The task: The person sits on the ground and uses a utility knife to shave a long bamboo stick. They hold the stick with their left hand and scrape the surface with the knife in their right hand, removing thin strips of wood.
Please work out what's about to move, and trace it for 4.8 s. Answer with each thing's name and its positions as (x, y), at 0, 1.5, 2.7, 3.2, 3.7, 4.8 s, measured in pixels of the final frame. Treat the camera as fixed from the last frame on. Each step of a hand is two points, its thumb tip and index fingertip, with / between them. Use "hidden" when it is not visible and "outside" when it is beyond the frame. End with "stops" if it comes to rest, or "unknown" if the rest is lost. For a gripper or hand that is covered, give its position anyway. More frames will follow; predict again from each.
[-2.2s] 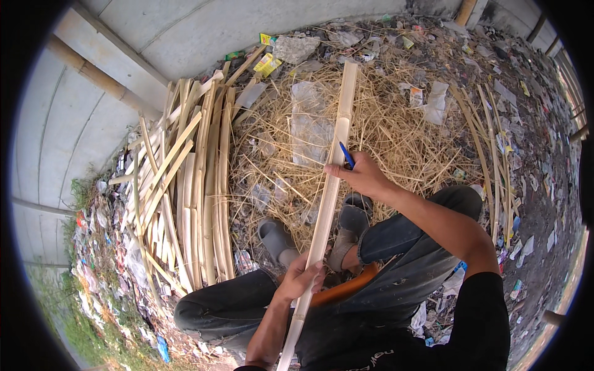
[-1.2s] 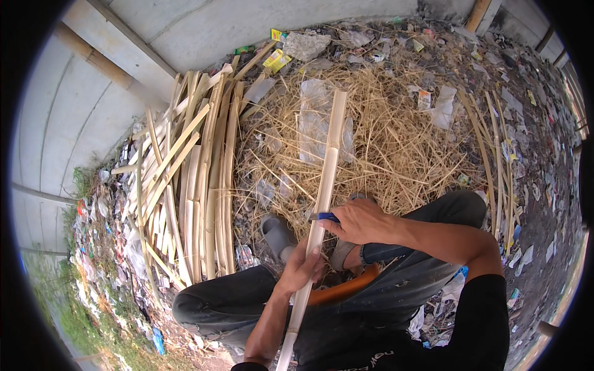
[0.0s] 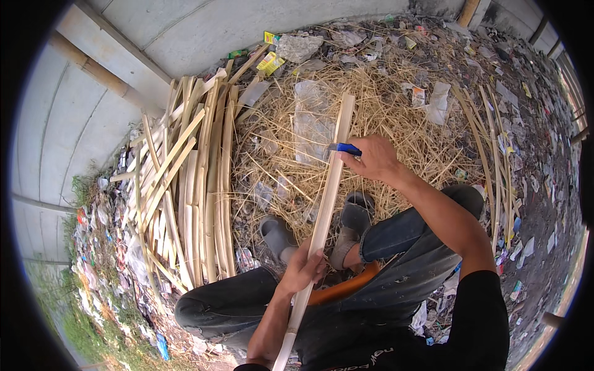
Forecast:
blue utility knife: (351, 149) (334, 172) (353, 148) (361, 133) (338, 176) (328, 207)
left hand: (322, 252)/(326, 244) (318, 252)/(316, 228) (322, 256)/(318, 223) (321, 262)/(318, 228) (318, 258)/(313, 227) (314, 249)/(322, 239)
right hand: (343, 157)/(356, 155) (323, 182)/(335, 184) (340, 151)/(355, 160) (349, 134)/(364, 146) (320, 183)/(334, 195) (322, 204)/(336, 200)

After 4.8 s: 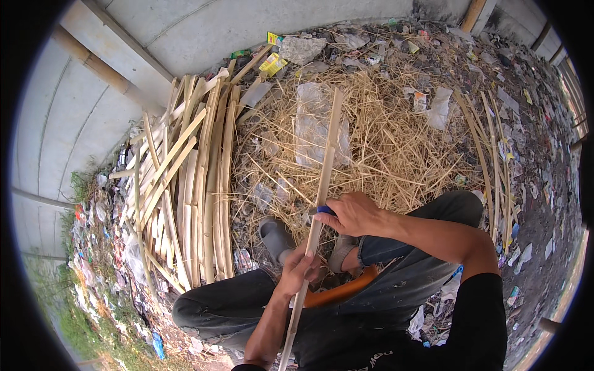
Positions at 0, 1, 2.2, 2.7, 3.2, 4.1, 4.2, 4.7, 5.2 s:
long split bamboo stick: (316, 221) (311, 221) (313, 216) (350, 195) (345, 194) (317, 195) (328, 194) (327, 189) (318, 189)
blue utility knife: (328, 211) (330, 182) (342, 177) (385, 131) (385, 116) (337, 174) (360, 127) (355, 133) (338, 168)
left hand: (313, 251)/(321, 242) (311, 249)/(309, 234) (311, 253)/(307, 235) (337, 273)/(327, 239) (327, 278)/(323, 247) (311, 270)/(310, 241) (315, 271)/(313, 242) (314, 267)/(310, 236) (313, 262)/(309, 237)
right hand: (321, 207)/(336, 203) (320, 194)/(332, 193) (325, 180)/(332, 193) (373, 113)/(367, 123) (378, 113)/(384, 125) (330, 174)/(345, 181) (349, 132)/(359, 146) (344, 137)/(354, 149) (331, 168)/(344, 177)

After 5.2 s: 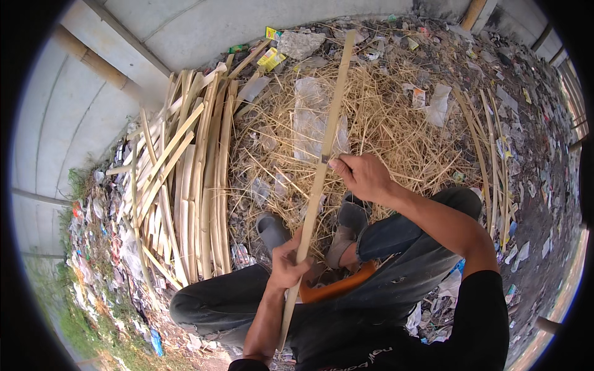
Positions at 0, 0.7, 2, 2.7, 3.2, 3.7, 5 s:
long split bamboo stick: (318, 184) (317, 185) (325, 178) (324, 181) (336, 188) (330, 181) (316, 185)
blue utility knife: (339, 163) (347, 139) (348, 144) (346, 160) (372, 108) (358, 121) (327, 198)
left hand: (312, 258)/(308, 232) (310, 263)/(310, 232) (304, 273)/(316, 240) (306, 269)/(317, 237) (312, 273)/(323, 240) (308, 270)/(319, 237) (313, 253)/(316, 225)
right hand: (332, 163)/(344, 172) (339, 136)/(349, 150) (340, 142)/(347, 155) (337, 156)/(345, 164) (365, 100)/(369, 121) (352, 115)/(355, 130) (310, 212)/(318, 201)

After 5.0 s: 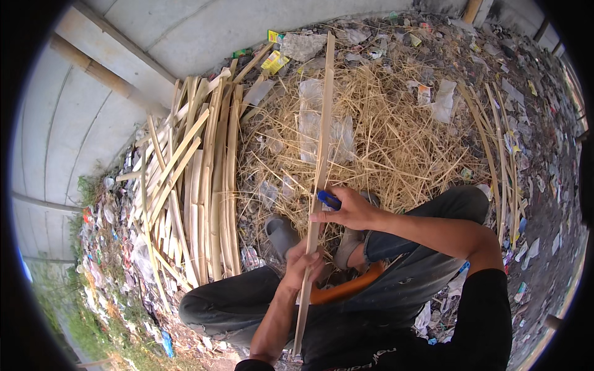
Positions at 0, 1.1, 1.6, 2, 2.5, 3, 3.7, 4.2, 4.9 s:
long split bamboo stick: (319, 188) (333, 162) (334, 167) (336, 167) (336, 167) (336, 169) (333, 172) (327, 171) (329, 178)
blue utility knife: (330, 200) (345, 146) (348, 156) (353, 155) (352, 163) (349, 166) (358, 137) (335, 186) (340, 187)
left hand: (317, 255)/(321, 227) (321, 264)/(325, 236) (319, 267)/(324, 238) (322, 267)/(325, 236) (322, 265)/(326, 236) (322, 267)/(326, 236) (320, 264)/(325, 234) stops
right hand: (314, 215)/(322, 203) (341, 145)/(345, 152) (334, 156)/(350, 174) (338, 155)/(358, 167) (333, 164)/(357, 186) (331, 166)/(354, 183) (350, 138)/(362, 150) (328, 186)/(344, 192) (322, 187)/(350, 204)

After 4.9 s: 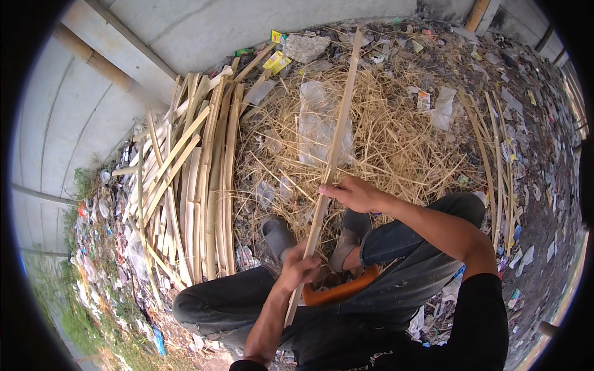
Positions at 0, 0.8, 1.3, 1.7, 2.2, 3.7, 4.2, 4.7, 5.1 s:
blue utility knife: (339, 189) (336, 194) (335, 199) (330, 218) (348, 155) (332, 199) (346, 162) (338, 183) (333, 186)
right hand: (321, 188)/(349, 206) (319, 200)/(343, 205) (318, 203)/(337, 210) (314, 224)/(343, 229) (342, 156)/(356, 169) (320, 204)/(345, 217) (344, 163)/(352, 167) (328, 186)/(342, 186) (323, 180)/(339, 185)

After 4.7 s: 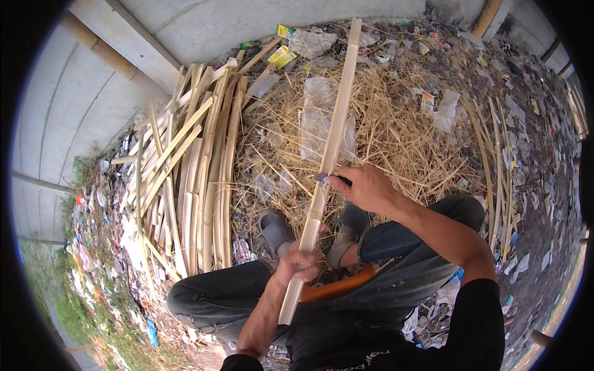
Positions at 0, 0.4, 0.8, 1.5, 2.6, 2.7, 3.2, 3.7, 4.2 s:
blue utility knife: (339, 179) (333, 181) (326, 205) (328, 215) (337, 164) (324, 201) (325, 209) (341, 202) (355, 157)
left hand: (311, 262)/(323, 229) (307, 262)/(317, 228) (309, 257)/(319, 224) (312, 260)/(318, 226) (310, 260)/(316, 226) (310, 258)/(316, 224) (310, 256)/(316, 225) (311, 257)/(315, 224) (313, 247)/(313, 223)
right hand: (329, 181)/(342, 183) (324, 176)/(340, 181) (318, 197)/(327, 196) (312, 205)/(338, 224) (325, 177)/(338, 183) (315, 205)/(325, 203) (310, 218)/(332, 217) (323, 188)/(344, 208) (345, 164)/(356, 165)

